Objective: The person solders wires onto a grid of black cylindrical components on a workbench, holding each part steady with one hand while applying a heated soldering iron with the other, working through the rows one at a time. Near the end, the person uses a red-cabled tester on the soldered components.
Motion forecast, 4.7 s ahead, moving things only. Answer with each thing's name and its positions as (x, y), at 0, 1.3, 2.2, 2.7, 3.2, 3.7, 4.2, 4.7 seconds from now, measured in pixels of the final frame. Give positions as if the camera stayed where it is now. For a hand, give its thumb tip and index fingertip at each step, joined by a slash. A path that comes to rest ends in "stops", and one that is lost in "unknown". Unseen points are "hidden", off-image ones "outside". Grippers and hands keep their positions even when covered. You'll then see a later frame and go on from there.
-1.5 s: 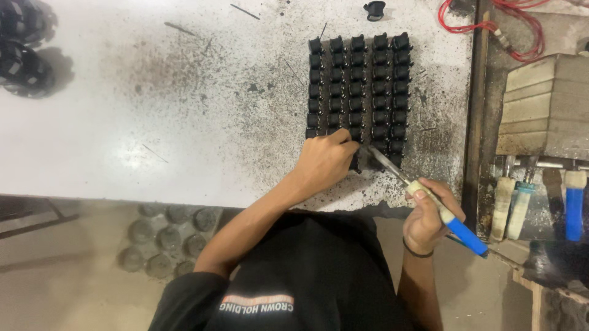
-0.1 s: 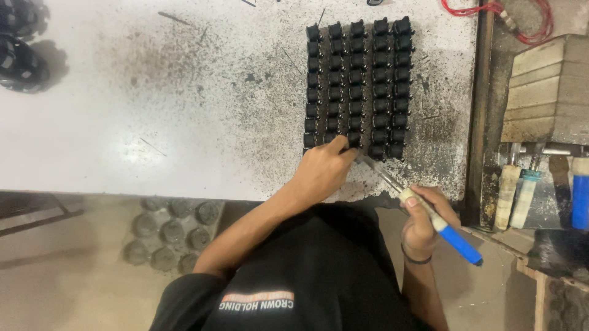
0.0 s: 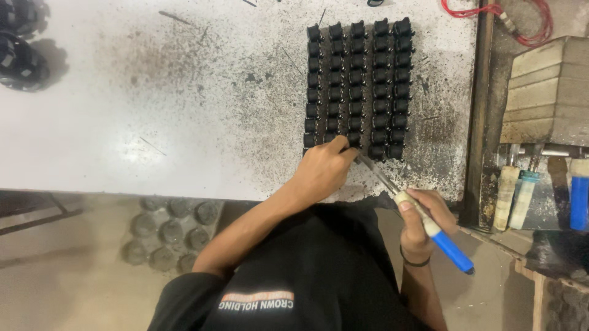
soldering iron with blue and cream handle: (412, 209) (446, 204) (434, 212) (439, 208) (437, 212) (437, 211) (462, 211) (432, 202)
left hand: (344, 162)/(353, 154) (345, 157)/(348, 152) (363, 161)/(372, 155) (364, 159)/(373, 154) (368, 161)/(371, 156) (362, 157)/(371, 151) (366, 166)/(385, 155) (365, 149)/(375, 139)
right hand: (409, 203)/(412, 190) (449, 205)/(449, 191) (429, 204)/(430, 193) (438, 202)/(436, 191) (436, 204)/(435, 193) (436, 203)/(435, 191) (462, 202)/(463, 194) (422, 192)/(431, 182)

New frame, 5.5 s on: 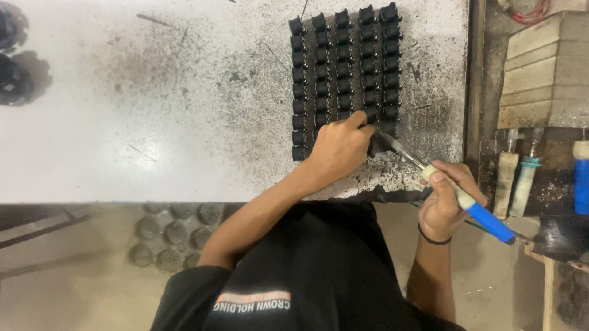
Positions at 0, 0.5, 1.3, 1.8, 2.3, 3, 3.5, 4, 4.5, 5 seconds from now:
soldering iron with blue and cream handle: (442, 184) (441, 181) (433, 173) (447, 159) (444, 161) (449, 159) (433, 153) (435, 147) stops
left hand: (361, 141)/(365, 136) (361, 137)/(367, 131) (358, 121)/(373, 104) (363, 119)/(367, 116) (362, 121)/(368, 117) (367, 113)/(368, 108) (362, 93)/(379, 76) (360, 100)/(363, 101) (361, 104)/(363, 101) (361, 100)/(366, 95)
right hand: (439, 175)/(438, 163) (438, 176)/(437, 164) (426, 164)/(435, 155) (444, 151)/(440, 139) (444, 155)/(440, 144) (450, 152)/(442, 141) (431, 145)/(433, 135) (432, 141)/(430, 130) stops

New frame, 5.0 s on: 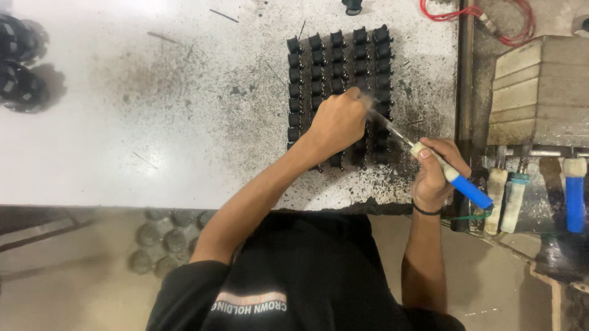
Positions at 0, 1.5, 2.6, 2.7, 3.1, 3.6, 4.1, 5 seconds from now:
soldering iron with blue and cream handle: (429, 157) (434, 138) (437, 135) (450, 135) (433, 123) (434, 119) stops
left hand: (358, 114)/(363, 109) (357, 100)/(357, 102) (363, 95)/(363, 94) (370, 95)/(367, 93) (359, 72)/(374, 55) (357, 81)/(361, 81) (360, 86)/(358, 88) (363, 80)/(360, 80)
right hand: (427, 151)/(425, 141) (433, 130)/(428, 122) (437, 129)/(432, 120) (452, 126)/(448, 116) (432, 116)/(429, 106) (431, 110)/(428, 102) (436, 110)/(429, 103) (439, 110)/(435, 101)

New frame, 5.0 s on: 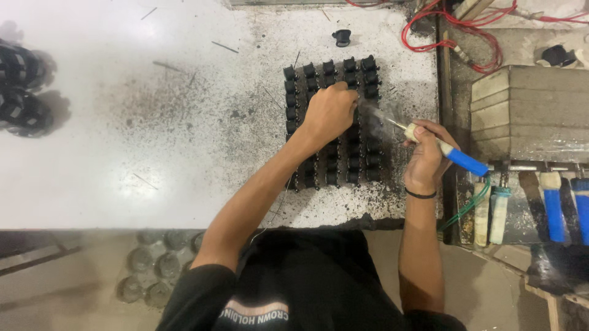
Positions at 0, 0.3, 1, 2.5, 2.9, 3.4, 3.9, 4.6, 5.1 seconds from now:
soldering iron with blue and cream handle: (423, 138) (422, 126) (416, 127) (423, 113) (420, 114) (421, 114) (420, 113) (432, 98) (416, 99)
thin solder wire: (288, 182) (284, 169) (282, 174) (294, 158) (293, 159) (296, 160) (296, 160) (300, 150) (295, 150)
left hand: (353, 104)/(350, 104) (374, 53)/(379, 43) (348, 91)/(352, 91) (380, 54)/(387, 49) (341, 86)/(351, 80) (350, 81)/(350, 82) (348, 84)/(350, 84) (381, 43)/(381, 43) (342, 73)/(345, 72)
right hand: (425, 131)/(421, 122) (422, 119)/(418, 112) (415, 118)/(411, 111) (423, 104)/(419, 97) (418, 106)/(413, 99) (419, 106)/(414, 99) (418, 105)/(413, 99) (429, 91)/(426, 81) (411, 91)/(409, 84)

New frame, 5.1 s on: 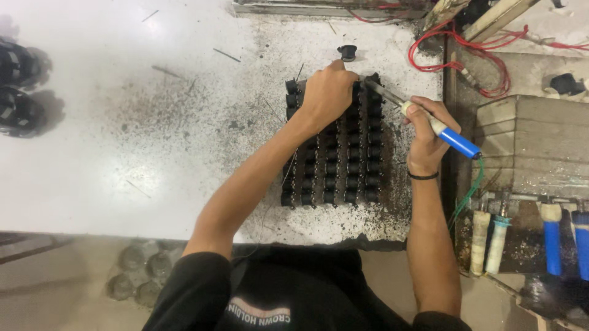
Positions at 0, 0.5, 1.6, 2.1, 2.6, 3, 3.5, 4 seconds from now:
soldering iron with blue and cream handle: (420, 117) (421, 111) (456, 114) (441, 112) (438, 115) stops
thin solder wire: (294, 158) (292, 160) (302, 146) (288, 148) (300, 150) (302, 149) (301, 155) (311, 147)
left hand: (346, 84)/(349, 83) (350, 79)/(349, 80) (357, 76)/(357, 74) (364, 78)/(367, 71) (366, 79)/(366, 79) stops
right hand: (414, 108)/(413, 101) (419, 102)/(415, 97) (459, 104)/(457, 96) (444, 102)/(440, 95) (437, 105)/(433, 99) stops

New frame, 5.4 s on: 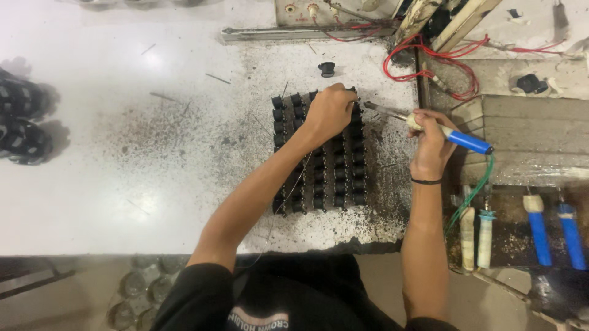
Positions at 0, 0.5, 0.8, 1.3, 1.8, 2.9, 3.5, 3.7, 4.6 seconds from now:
soldering iron with blue and cream handle: (425, 126) (423, 125) (430, 125) (422, 125) (428, 144) (427, 144) (431, 144) (435, 163) (433, 162)
thin solder wire: (305, 165) (305, 167) (305, 167) (304, 168) (302, 177) (302, 181) (302, 180) (300, 183) (306, 192)
left hand: (351, 102)/(353, 101) (351, 103)/(351, 104) (352, 104)/(351, 104) (351, 104)/(354, 103) (350, 116)/(351, 114) (354, 119)/(353, 120) (357, 116)/(354, 112) (353, 124)/(352, 117) (359, 133)/(356, 134)
right hand: (423, 117)/(419, 114) (420, 116)/(416, 113) (429, 115)/(423, 113) (420, 117)/(415, 113) (427, 135)/(423, 130) (427, 135)/(421, 131) (433, 137)/(429, 131) (436, 153)/(433, 146) (434, 154)/(427, 148)

